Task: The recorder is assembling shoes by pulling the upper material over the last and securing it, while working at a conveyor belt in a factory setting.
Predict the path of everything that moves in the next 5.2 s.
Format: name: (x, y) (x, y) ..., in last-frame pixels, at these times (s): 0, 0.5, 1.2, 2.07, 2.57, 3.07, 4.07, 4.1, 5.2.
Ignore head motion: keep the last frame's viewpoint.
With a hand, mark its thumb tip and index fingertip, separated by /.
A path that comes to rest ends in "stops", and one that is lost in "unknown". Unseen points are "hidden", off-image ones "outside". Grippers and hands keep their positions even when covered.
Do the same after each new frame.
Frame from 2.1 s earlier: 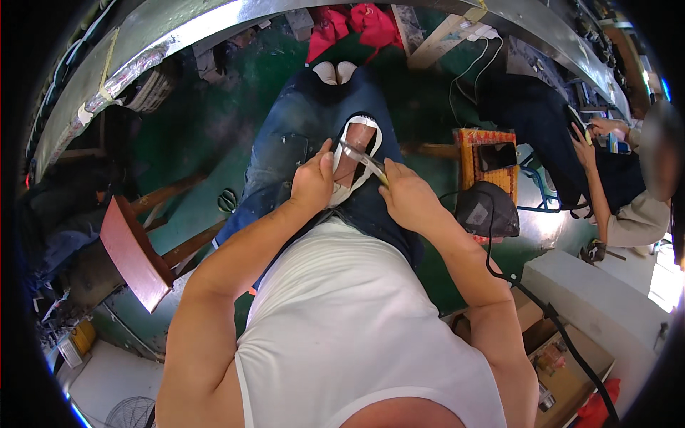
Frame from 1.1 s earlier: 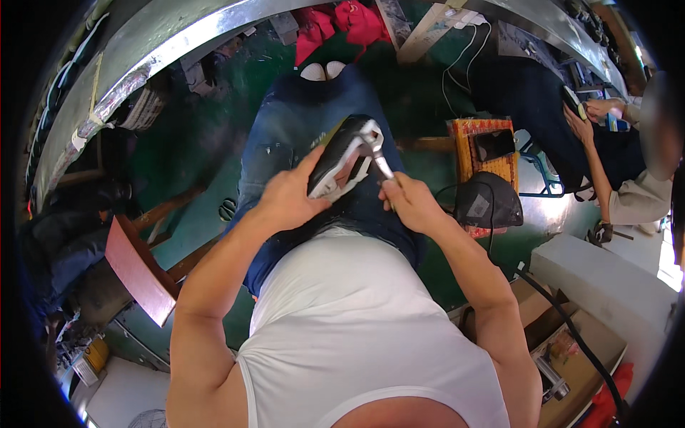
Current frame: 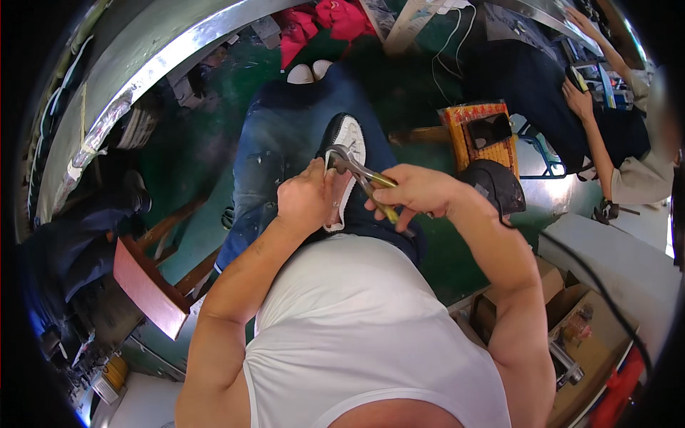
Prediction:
metal lasting pliers: (366, 178) (345, 173) (381, 143) (366, 195) (365, 169) (388, 165) (349, 53) (349, 51) outside
black loafer on a last: (340, 171) (330, 172) (340, 169) (337, 173) (340, 168) (330, 143) (220, 27) (211, 11) outside
left hand: (329, 170)/(322, 162) (311, 149)/(312, 147) (341, 149)/(329, 148) (350, 158)/(324, 149) (340, 188)/(310, 153) (351, 186)/(307, 146) (175, 33)/(237, 30) (157, 10)/(223, 6) (257, 19)/outside
right hand: (375, 195)/(378, 204) (352, 198)/(362, 198) (393, 168)/(396, 173) (382, 207)/(394, 203) (373, 191)/(385, 193) (390, 175)/(388, 187) (331, 90)/(335, 88) (334, 89)/(338, 86) (249, 5)/(235, 19)

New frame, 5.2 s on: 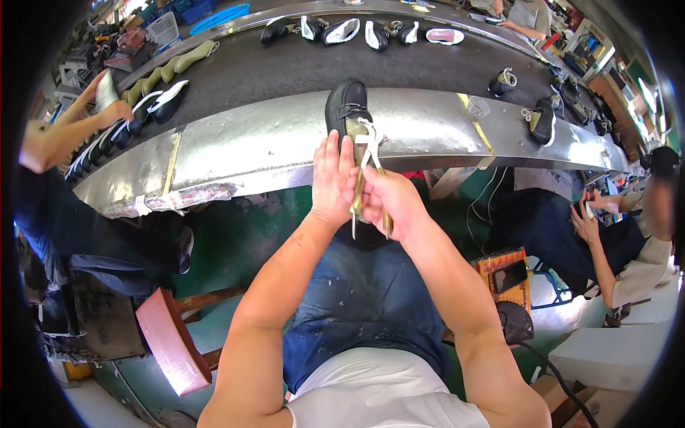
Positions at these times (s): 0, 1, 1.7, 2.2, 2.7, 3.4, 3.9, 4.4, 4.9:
metal lasting pliers: (371, 166) (434, 125) (443, 125) (442, 124) (440, 122) (444, 127) stops
black loafer on a last: (351, 123) (408, 56) (431, 69) stops
left hand: (360, 175)/(345, 137) (407, 62)/(396, 56) (376, 73)/(373, 73) (365, 66)/(364, 67) (364, 72)/(367, 71) (311, 343)/(285, 321) (303, 358)/(293, 344) (348, 367)/(347, 358) (331, 358)/(333, 347)
right hand: (365, 169)/(352, 176) (439, 143)/(447, 128) (446, 145)/(455, 129) (448, 144)/(456, 128) (446, 140)/(456, 124) (417, 349)/(421, 336) (443, 364)/(441, 358) (425, 363)/(425, 356) (423, 367)/(422, 361)

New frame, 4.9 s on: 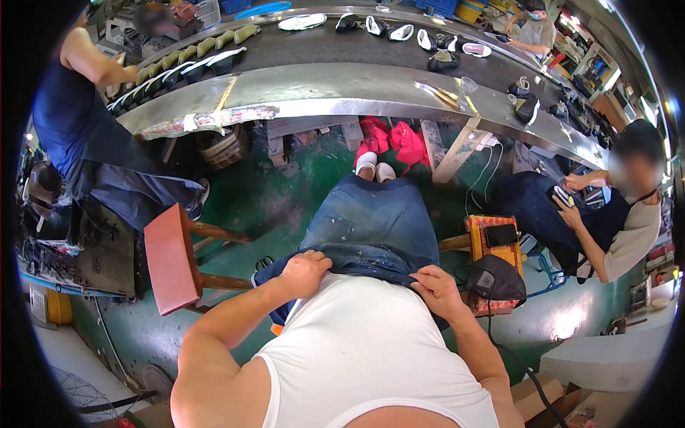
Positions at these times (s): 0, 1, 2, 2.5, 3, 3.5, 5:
metal lasting pliers: (438, 93) (438, 93) (429, 100) (427, 93) (425, 106) (412, 218) (400, 190)
black loafer on a last: (348, 24) (348, 24) (348, 24) (365, 35) (320, 72) (321, 80) (378, 207)
black loafer on a last: hidden (349, 21) (349, 21) (337, 30) (289, 65) (283, 73) (283, 73)
left hand: (325, 276)/(328, 265) (345, 102)/(343, 105) (365, 30)/(349, 27) (347, 41)/(329, 43) (287, 97)/(271, 98) (290, 92)/(313, 97) (369, 248)/(364, 196)
right hand: (412, 286)/(412, 278) (438, 114)/(445, 102) (431, 114)/(440, 110) (430, 113)/(437, 102) (424, 121)/(434, 116) (406, 223)/(401, 233) (387, 217)/(388, 206)

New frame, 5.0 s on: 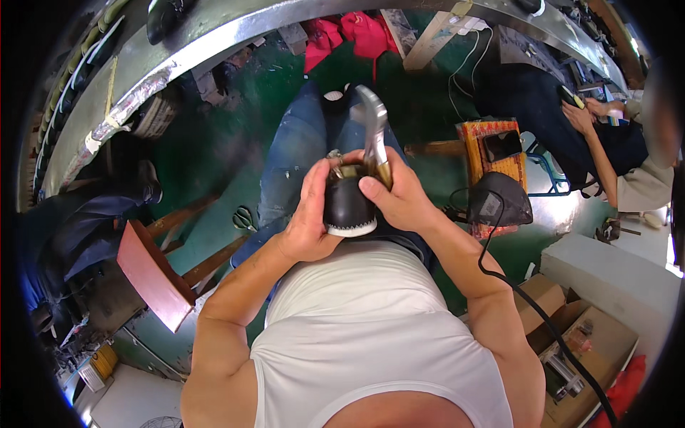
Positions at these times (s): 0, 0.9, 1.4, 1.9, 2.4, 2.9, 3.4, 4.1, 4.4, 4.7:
metal lasting pliers: (376, 144) (370, 146) (394, 221) (394, 221) (394, 221) (394, 221) (394, 223) (391, 198) (377, 196) (374, 203)
black loafer on a last: (349, 199) (352, 200) (372, 184) (374, 190) (376, 181) (361, 120) (350, 165) (369, 173) (363, 176) (364, 165)
left hand: (348, 216)/(322, 157) (312, 152)/(349, 164) (353, 140)/(370, 147) (356, 133)/(368, 112) (358, 124)/(358, 103) (362, 158)/(348, 114) (335, 155)/(337, 161) (356, 210)/(340, 168) (328, 167)/(341, 170) (331, 163)/(334, 161)
right hand: (363, 179)/(362, 155) (358, 174)/(372, 150) (386, 157)/(370, 181) (386, 175)/(377, 187) (378, 210)/(370, 140) (365, 157)/(381, 97) (412, 247)/(414, 218) (416, 209)/(411, 199) (405, 212)/(407, 202) (388, 223)/(390, 209)

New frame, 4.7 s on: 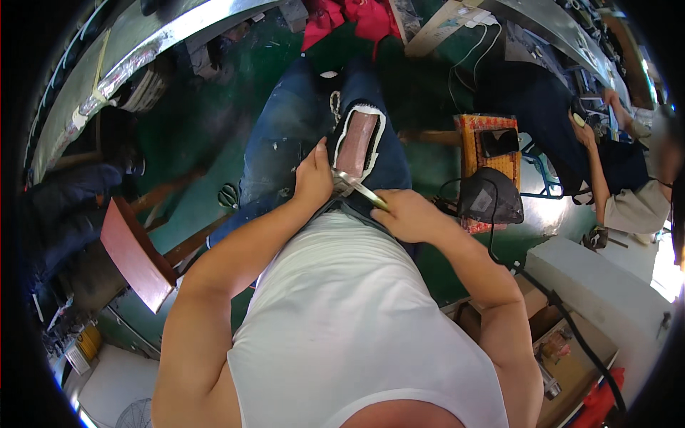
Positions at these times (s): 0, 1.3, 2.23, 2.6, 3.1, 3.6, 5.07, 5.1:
metal lasting pliers: (362, 189) (373, 168) (399, 182) (386, 174) (393, 163) (360, 161) (375, 199) (377, 200)
black loafer on a last: (354, 148) (357, 158) (347, 161) (355, 164) (357, 165) (341, 171) (351, 168) (351, 167)
left hand: (320, 144)/(324, 142) (343, 186)/(326, 145) (344, 168)/(340, 141) (336, 165)/(335, 153) (342, 133)/(358, 135) (319, 146)/(338, 145) (357, 157)/(342, 139) (357, 160)/(340, 139)
right hand: (375, 211)/(378, 196) (379, 186)/(388, 189) (400, 212)/(402, 207) (399, 201)/(402, 187) (405, 193)/(412, 191) (372, 187)/(384, 187) (385, 218)/(397, 214) (387, 220)/(400, 219)

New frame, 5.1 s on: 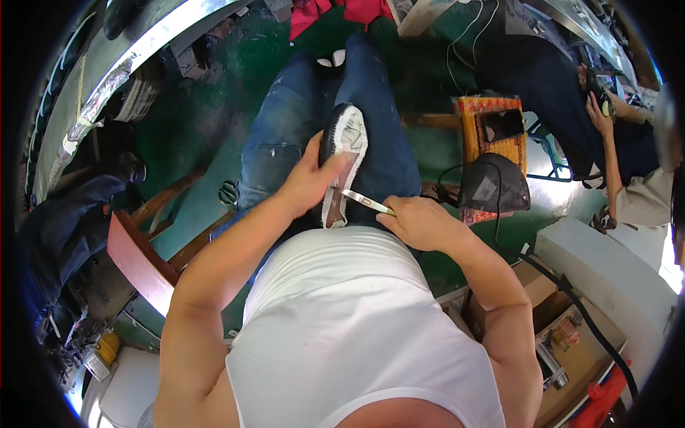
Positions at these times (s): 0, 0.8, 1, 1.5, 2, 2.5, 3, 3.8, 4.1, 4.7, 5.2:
metal lasting pliers: (366, 201) (393, 178) (396, 175) (387, 156) (390, 141) (382, 153) (405, 152) (363, 164) (346, 157) (334, 148) (398, 211)
black loafer on a last: (341, 164) (340, 161) (303, 135) hidden hidden hidden hidden hidden hidden hidden hidden
black loafer on a last: (121, 16) (121, 16) (121, 16) (121, 16) (142, 1) (111, 7) (337, 139) (313, 148) (311, 155) (308, 155) (325, 183)
left hand: (346, 157)/(329, 134) (345, 142)/(331, 132) (299, 99)/(295, 99) unknown
right hand: (381, 218)/(396, 214) (395, 189)/(391, 197) (399, 183)/(390, 194) (395, 160)/(384, 177) (398, 142)/(387, 162) (389, 155)/(379, 174) (410, 156)/(392, 172) (365, 202)/(356, 188) (349, 185)/(339, 182) (356, 177)/(354, 155) (399, 237)/(389, 216)

